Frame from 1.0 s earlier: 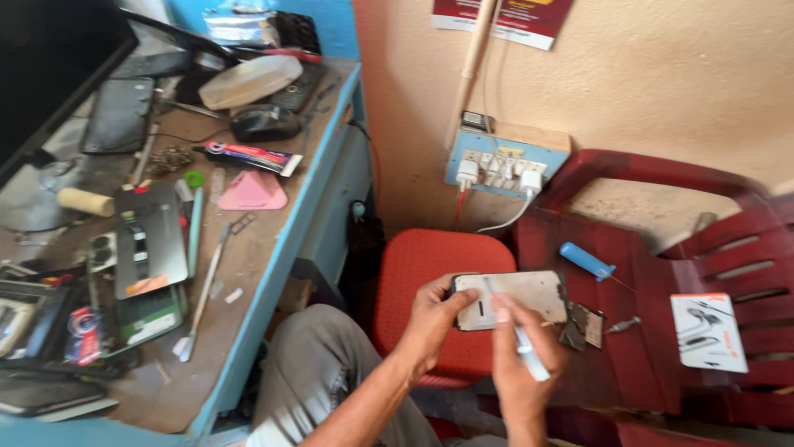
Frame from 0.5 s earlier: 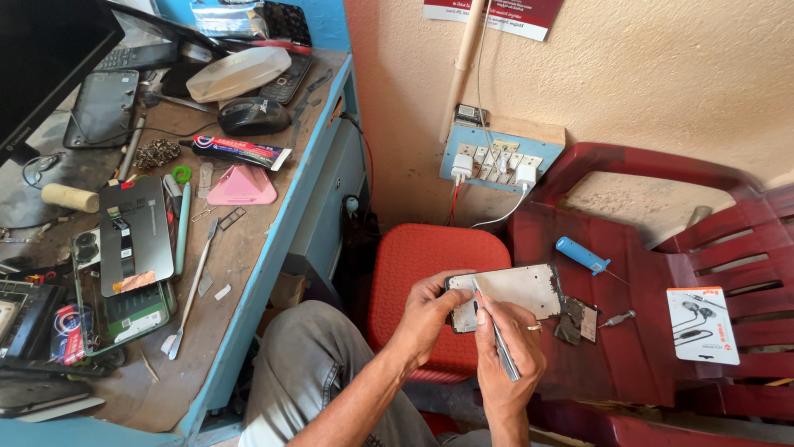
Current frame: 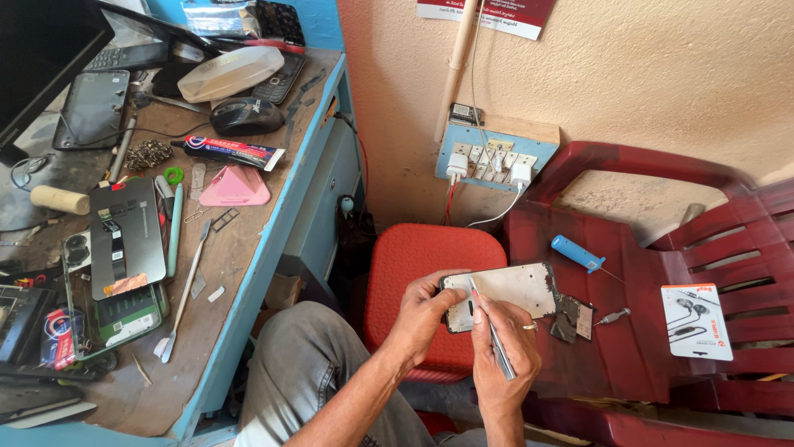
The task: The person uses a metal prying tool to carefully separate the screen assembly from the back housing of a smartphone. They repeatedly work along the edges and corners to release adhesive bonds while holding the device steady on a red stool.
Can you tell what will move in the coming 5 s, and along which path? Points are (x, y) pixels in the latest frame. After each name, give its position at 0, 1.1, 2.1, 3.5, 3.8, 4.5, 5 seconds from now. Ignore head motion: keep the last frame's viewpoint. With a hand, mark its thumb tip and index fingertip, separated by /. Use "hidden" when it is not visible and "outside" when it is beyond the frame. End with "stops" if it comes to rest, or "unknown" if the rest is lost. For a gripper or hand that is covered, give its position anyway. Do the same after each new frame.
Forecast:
metal prying tool: (494, 335) (497, 333) (484, 337) (515, 331) (480, 336) (480, 333) (522, 325)
right hand: (477, 313)/(483, 294) (481, 307)/(487, 290) (470, 313)/(474, 297) (501, 303)/(505, 289) (465, 312)/(470, 297) (466, 312)/(469, 296) (508, 300)/(512, 286)

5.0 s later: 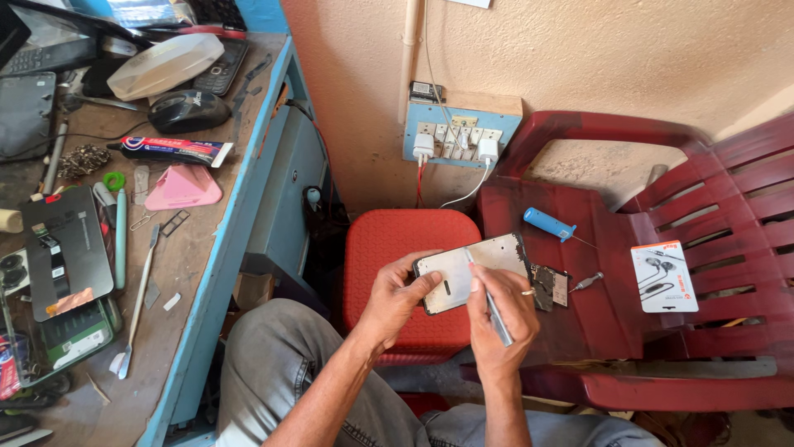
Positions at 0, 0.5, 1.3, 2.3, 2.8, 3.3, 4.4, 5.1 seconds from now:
metal prying tool: (491, 304) (507, 301) (524, 294) (531, 292) (500, 295) (534, 284) (492, 296) (448, 313)
right hand: (477, 280)/(478, 266) (493, 274)/(496, 260) (511, 269)/(513, 255) (518, 268)/(522, 254) (489, 274)/(493, 258) (523, 262)/(530, 249) (479, 271)/(482, 257) (429, 289)/(430, 274)

